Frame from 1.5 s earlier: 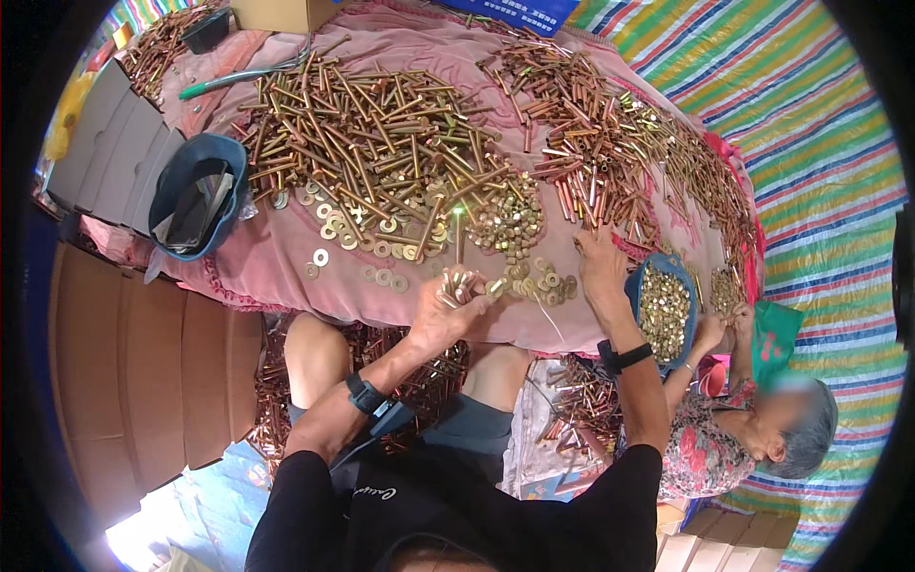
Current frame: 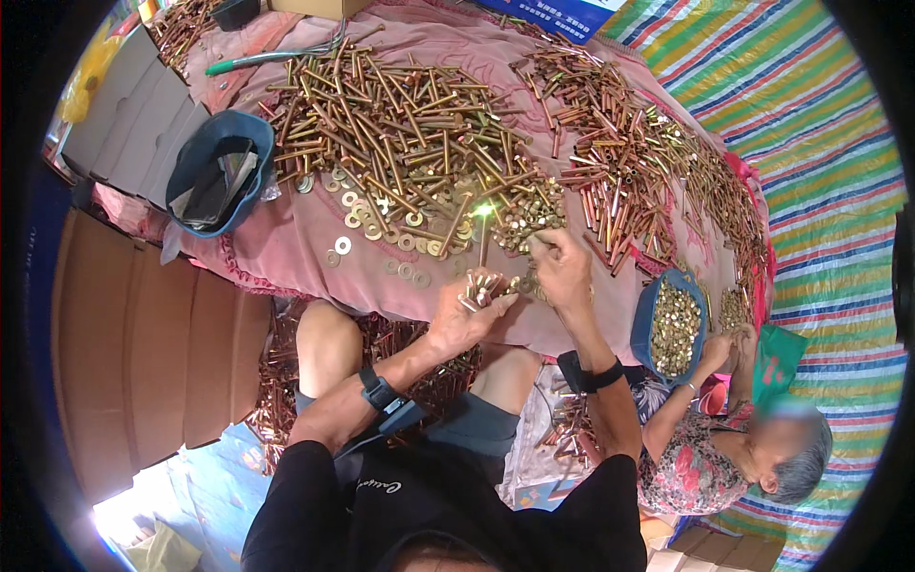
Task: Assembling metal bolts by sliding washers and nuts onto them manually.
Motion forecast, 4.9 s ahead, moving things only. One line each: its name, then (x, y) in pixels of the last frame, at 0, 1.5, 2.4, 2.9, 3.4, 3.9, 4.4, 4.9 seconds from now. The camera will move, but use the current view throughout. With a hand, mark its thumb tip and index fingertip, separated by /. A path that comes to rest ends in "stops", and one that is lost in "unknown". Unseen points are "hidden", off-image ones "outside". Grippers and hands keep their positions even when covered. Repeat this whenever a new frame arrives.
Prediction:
copper-colored anchor sleeve: hidden (520, 291) (526, 296) (524, 297) (527, 296) (527, 299) (536, 300) hidden
right hand: (529, 246)/(536, 240) (526, 293)/(527, 288) (528, 297)/(531, 285) (520, 298)/(533, 291) (514, 303)/(530, 281) (511, 308)/(530, 298) (527, 302)/(540, 294) (539, 288)/(544, 286)

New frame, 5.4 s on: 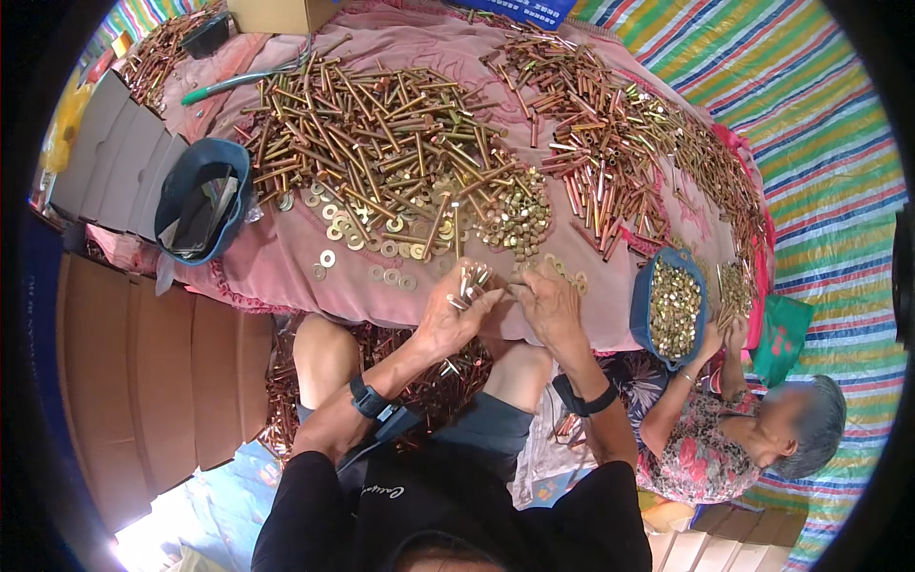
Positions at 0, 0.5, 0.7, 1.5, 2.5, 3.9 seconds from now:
copper-colored anchor sleeve: (585, 235) (585, 235) (585, 235) (585, 235) (570, 238) (503, 279)
right hand: (518, 292)/(517, 276) (520, 279)/(521, 261) (516, 273)/(518, 256) (522, 271)/(523, 268) (573, 237)/(581, 216) (543, 256)/(543, 242)

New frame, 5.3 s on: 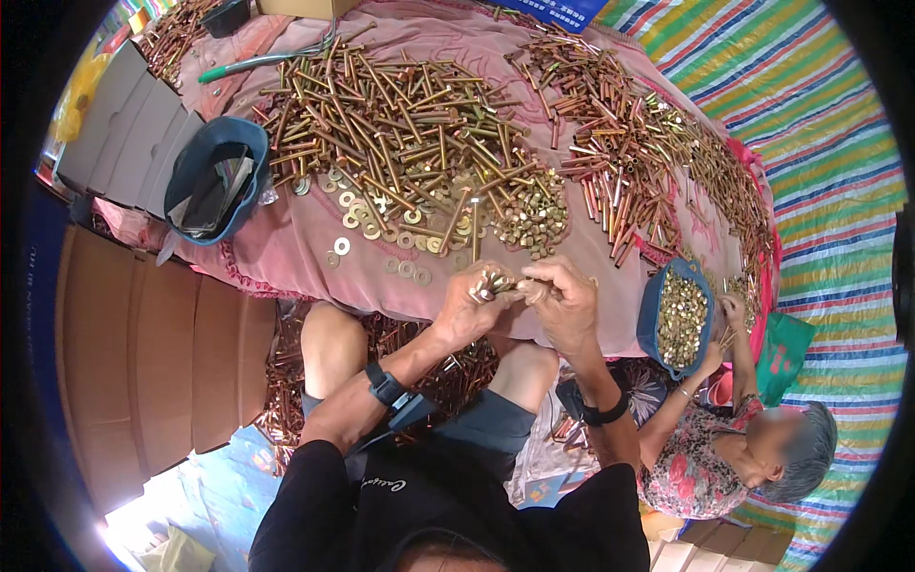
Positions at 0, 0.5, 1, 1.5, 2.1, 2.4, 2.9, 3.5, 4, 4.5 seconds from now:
bunch of brass-colored bolts: (490, 285) (487, 285) (485, 278) (482, 284) (484, 287) (483, 287) (441, 275) (481, 276) (481, 279) (498, 280)
copper-colored anchor sleeve: (523, 286) (523, 288) (519, 333) hidden hidden hidden hidden hidden hidden hidden
long brass-colored bolt: hidden hidden hidden hidden (512, 284) (515, 286) (551, 263) (617, 194) hidden hidden
copper-colored anchor sleeve: hidden hidden hidden hidden hidden hidden hidden hidden (594, 217) (565, 257)
left hand: (517, 295)/(514, 287) (514, 299)/(511, 289) (514, 283)/(506, 274) (513, 289)/(508, 280) (516, 283)/(512, 275) (520, 288)/(520, 275) (468, 252)/(486, 255) (506, 279)/(505, 269) (507, 284)/(507, 277) (519, 290)/(522, 284)
right hand: (516, 285)/(535, 278) (518, 293)/(527, 284) (523, 323)/(523, 320) (549, 267)/(555, 260) (532, 267)/(528, 269) (532, 269)/(539, 264) (588, 258)/(581, 260) (603, 221)/(608, 222) (582, 231)/(584, 229) (553, 269)/(590, 229)

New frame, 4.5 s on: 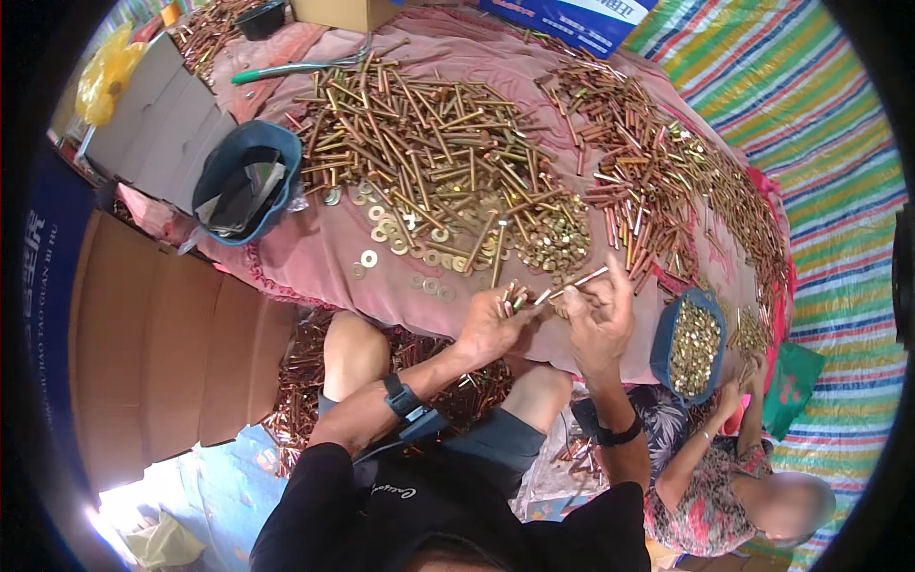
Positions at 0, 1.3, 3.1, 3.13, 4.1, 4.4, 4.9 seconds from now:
bunch of brass-colored bolts: (515, 300) (504, 305) (515, 308) (517, 306) (508, 290) (503, 275) (493, 265)
copper-colored anchor sleeve: (582, 280) (527, 299) (551, 306) (553, 304) hidden hidden hidden
left hand: (535, 310)/(538, 304) (526, 309)/(526, 301) (537, 313)/(533, 310) (537, 313)/(534, 310) (491, 319)/(480, 318) (383, 334)/(380, 338) (523, 262)/(502, 246)
right hand: (569, 291)/(607, 253) (585, 293)/(588, 283) (545, 309)/(554, 295) (545, 310)/(554, 296) (537, 297)/(544, 284) (531, 287)/(542, 280) (504, 325)/(510, 317)

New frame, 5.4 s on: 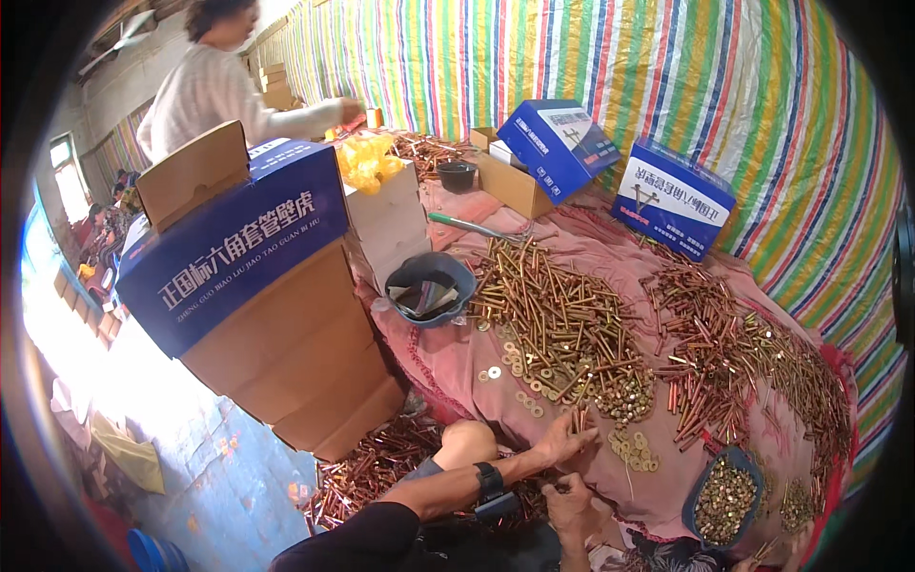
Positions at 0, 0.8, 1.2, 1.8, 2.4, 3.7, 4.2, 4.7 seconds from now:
bunch of brass-colored bolts: (580, 423) (576, 423) (569, 424) (419, 261) (395, 281) (519, 370) (517, 384) (523, 405)
copper-colored anchor sleeve: (558, 486) (539, 502) (533, 498) (536, 498) (538, 498) (501, 502) hidden hidden
left hand: (595, 431)/(591, 416) (594, 420)/(593, 416) (587, 419)/(582, 421) (423, 242)/(429, 248) (401, 263)/(403, 269) (536, 360)/(541, 360) (535, 377)/(537, 373) (543, 409)/(542, 404)
right hand: (547, 486)/(561, 487) (527, 500)/(539, 503) (521, 499)/(531, 498) (526, 498)/(532, 497) (529, 499)/(538, 498) (498, 503)/(500, 504) (537, 479)/(542, 476) (571, 423)/(576, 416)

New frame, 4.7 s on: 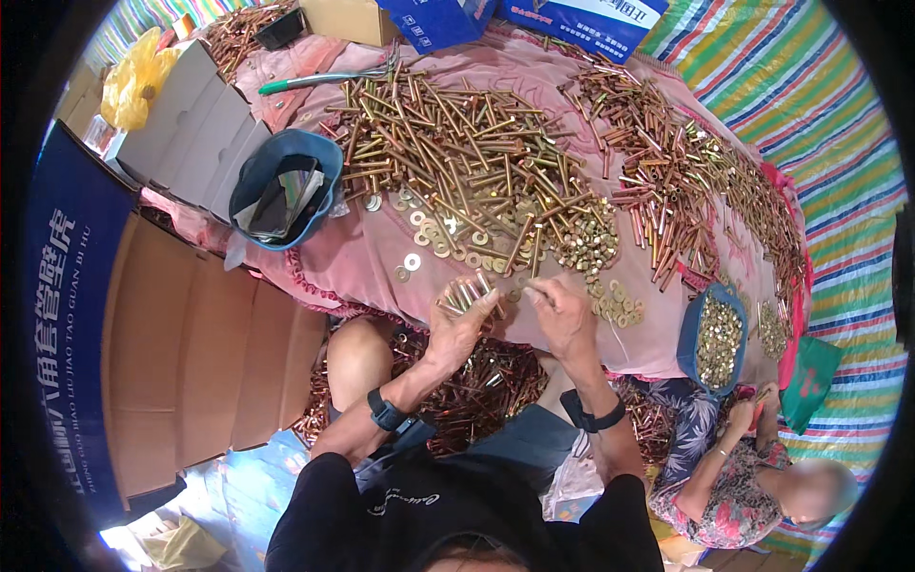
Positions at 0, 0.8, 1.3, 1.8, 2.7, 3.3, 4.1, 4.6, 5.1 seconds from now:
bunch of brass-colored bolts: (467, 295) (508, 296) (520, 302) (525, 305) (523, 301) (528, 302) (527, 306) (517, 304) (525, 312)
copper-colored anchor sleeve: hidden hidden hidden hidden (654, 216) (576, 294) (545, 296) (538, 297) (549, 305)
left hand: (495, 293)/(491, 283) (533, 295)/(530, 279) (542, 308)/(543, 302) (553, 306)/(553, 298) (549, 307)/(546, 292) (545, 310)/(544, 294) (546, 306)/(545, 283) (542, 305)/(539, 291) (544, 311)/(544, 296)
right hand: (533, 294)/(535, 282) (577, 284)/(578, 283) (563, 286)/(559, 286) (627, 258)/(627, 258) (641, 235)/(647, 234) (569, 289)/(598, 245) (592, 286)/(595, 276) (576, 292)/(575, 285) (557, 305)/(556, 291)

